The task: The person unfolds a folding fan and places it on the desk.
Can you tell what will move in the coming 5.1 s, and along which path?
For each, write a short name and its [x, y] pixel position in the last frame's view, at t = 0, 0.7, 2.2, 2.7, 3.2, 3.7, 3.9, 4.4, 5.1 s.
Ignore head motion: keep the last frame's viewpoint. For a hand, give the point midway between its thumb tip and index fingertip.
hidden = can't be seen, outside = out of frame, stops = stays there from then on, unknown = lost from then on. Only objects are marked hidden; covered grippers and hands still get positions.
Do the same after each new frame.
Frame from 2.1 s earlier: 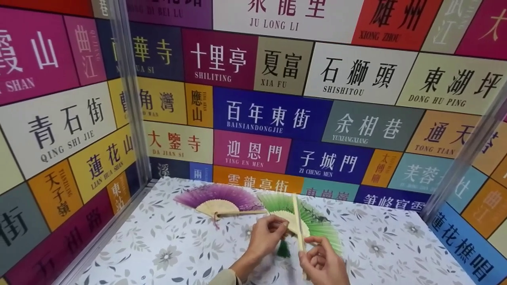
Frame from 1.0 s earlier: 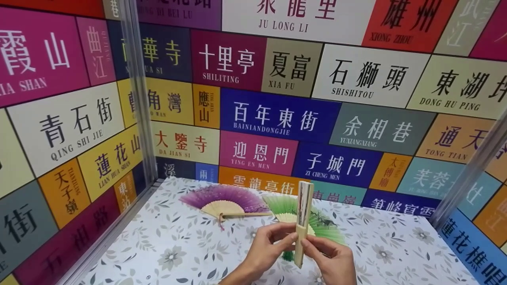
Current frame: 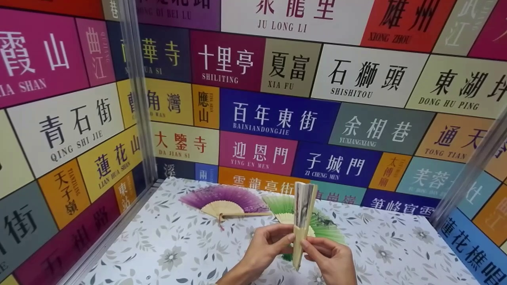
white folding fan with red blossoms: [302, 223] [302, 223] [306, 219] [307, 215] [308, 214] [308, 214] [308, 213] stops
left hand: [300, 227] [300, 228] [297, 226] [294, 223] [294, 222] [294, 222] stops
right hand: [308, 234] [309, 233] [314, 232] [319, 232] [321, 232] [323, 233] stops

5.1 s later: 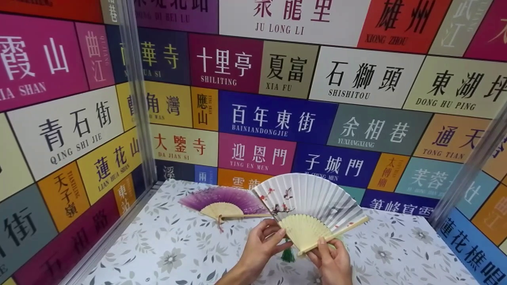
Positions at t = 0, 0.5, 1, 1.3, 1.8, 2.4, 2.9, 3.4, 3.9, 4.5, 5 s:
left hand: [289, 222] [288, 221] [288, 221] [288, 221] [287, 219] [288, 219] [286, 218] [284, 216] [281, 214] [281, 215] [293, 229]

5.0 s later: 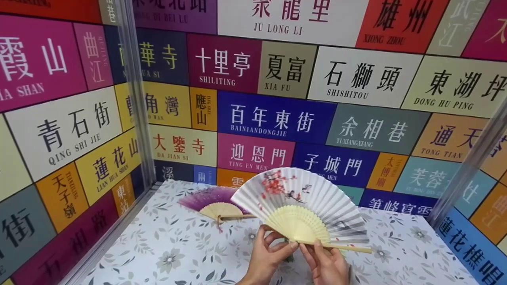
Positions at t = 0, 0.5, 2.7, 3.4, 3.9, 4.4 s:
white folding fan with red blossoms: [299, 205] [298, 206] [203, 250] stops
white folding fan with red blossoms: hidden hidden hidden [333, 263] [319, 251] [312, 231]
left hand: [291, 229] [291, 227] [199, 269] [204, 254] [273, 242] [313, 225]

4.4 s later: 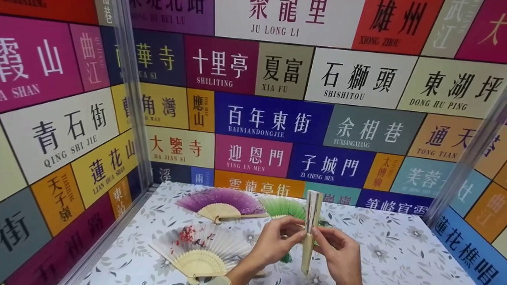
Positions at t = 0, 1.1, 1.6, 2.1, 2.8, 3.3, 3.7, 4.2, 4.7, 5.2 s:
white folding fan with red blossoms: [310, 231] [310, 233] [311, 231] [312, 229] [314, 224] [314, 223] [314, 221] [315, 218] [315, 216] [313, 212]
left hand: [311, 225] [309, 225] [307, 225] [306, 224] [301, 220] [300, 219] [298, 218] [297, 216] [294, 214] [290, 211]
right hand: [318, 223] [321, 224] [323, 223] [326, 222] [332, 222] [335, 222] [337, 222] [341, 222] stops

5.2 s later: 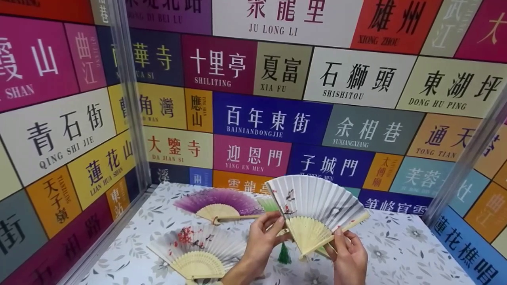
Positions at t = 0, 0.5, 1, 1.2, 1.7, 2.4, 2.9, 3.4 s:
white folding fan with red blossoms: [312, 213] [310, 210] [307, 208] [307, 208] [309, 205] [310, 203] stops
right hand: [342, 223] [341, 223] [332, 222] [320, 224] [321, 225] [327, 224] stops

